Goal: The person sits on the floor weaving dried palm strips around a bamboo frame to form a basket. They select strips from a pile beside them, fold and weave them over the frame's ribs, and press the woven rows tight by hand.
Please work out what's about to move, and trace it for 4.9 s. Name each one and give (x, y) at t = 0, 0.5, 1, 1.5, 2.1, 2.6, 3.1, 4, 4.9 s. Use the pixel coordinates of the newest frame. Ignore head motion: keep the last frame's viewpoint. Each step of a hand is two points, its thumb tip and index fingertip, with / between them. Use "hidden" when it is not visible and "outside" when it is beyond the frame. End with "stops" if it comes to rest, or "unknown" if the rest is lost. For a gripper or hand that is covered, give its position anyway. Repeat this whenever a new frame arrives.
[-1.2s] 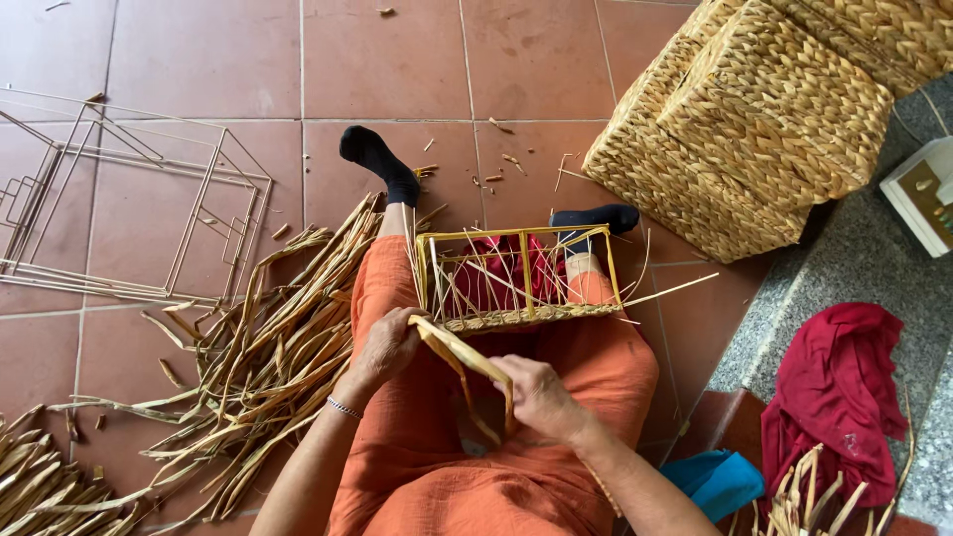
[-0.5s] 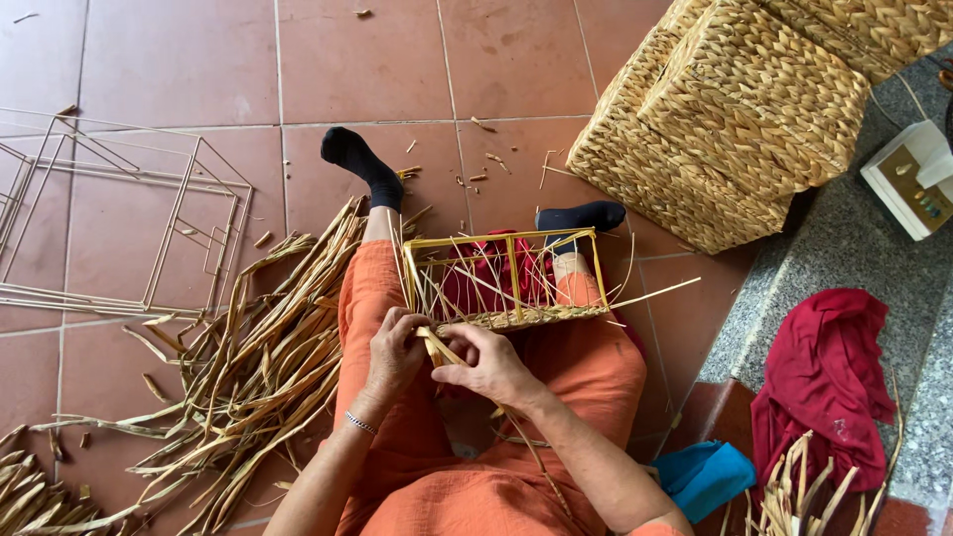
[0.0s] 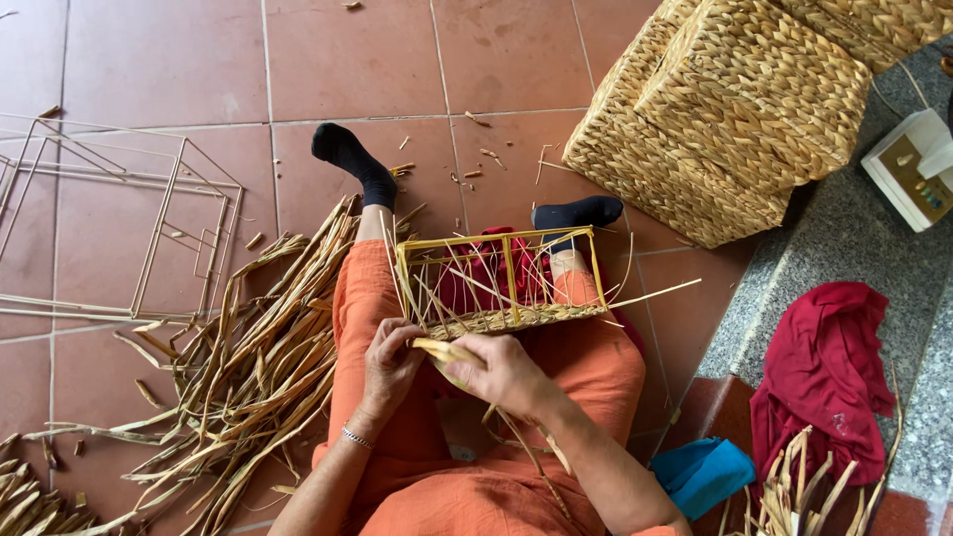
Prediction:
dried palm weaving strips: (447, 353) (458, 363) (451, 371) (454, 373) (469, 360) (483, 366) (462, 367) (463, 346) (501, 330)
left hand: (424, 347)/(425, 328) (422, 354)/(425, 334) (421, 352)/(420, 341) (434, 313)/(424, 312) (433, 316)/(432, 312) (430, 322)/(419, 309) (416, 342)/(416, 332) (426, 318)/(410, 307) (440, 341)/(435, 334)
right hand: (444, 369)/(446, 357) (482, 337)/(486, 341) (439, 339)/(459, 335) (444, 343)/(460, 338) (542, 357)/(556, 368) (559, 356)/(569, 353) (452, 325)/(443, 305) (450, 353)/(443, 344) (541, 315)/(545, 312)

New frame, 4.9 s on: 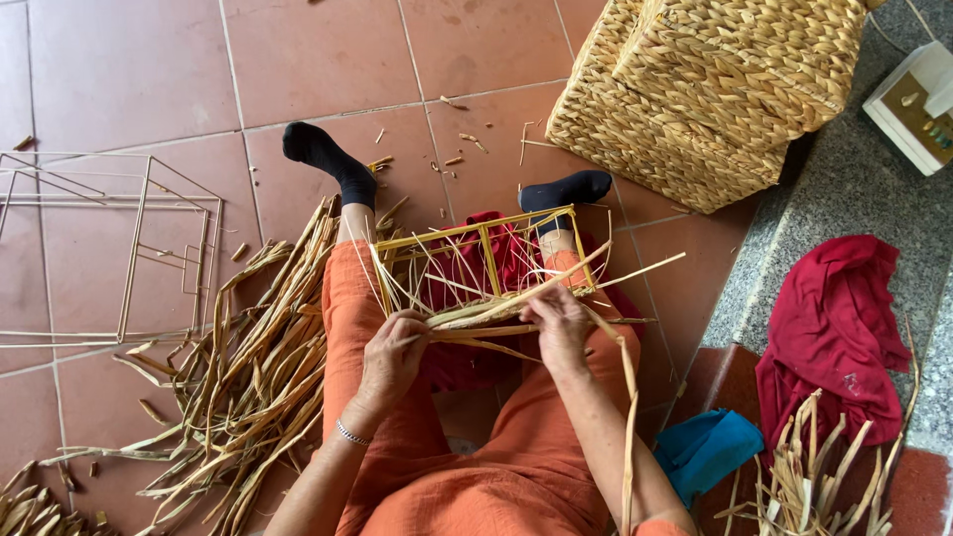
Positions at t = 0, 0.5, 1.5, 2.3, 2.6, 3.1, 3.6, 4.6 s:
dried palm weaving strips: (491, 317) (489, 318) (469, 340) (459, 328) (454, 342) (457, 343) (455, 346) (474, 341)
left hand: (430, 334)/(424, 328) (425, 342)/(427, 336) (431, 307)/(424, 292) (431, 321)/(425, 315) (424, 309)/(407, 294) (428, 310)/(416, 304) (427, 312)/(428, 309) (439, 355)/(433, 315)
right hand: (532, 297)/(535, 295) (509, 367)/(507, 341) (475, 341)/(480, 330) (459, 296)/(425, 308) (466, 347)/(462, 330) (478, 354)/(473, 345) (460, 358)/(461, 351) (495, 361)/(487, 335)

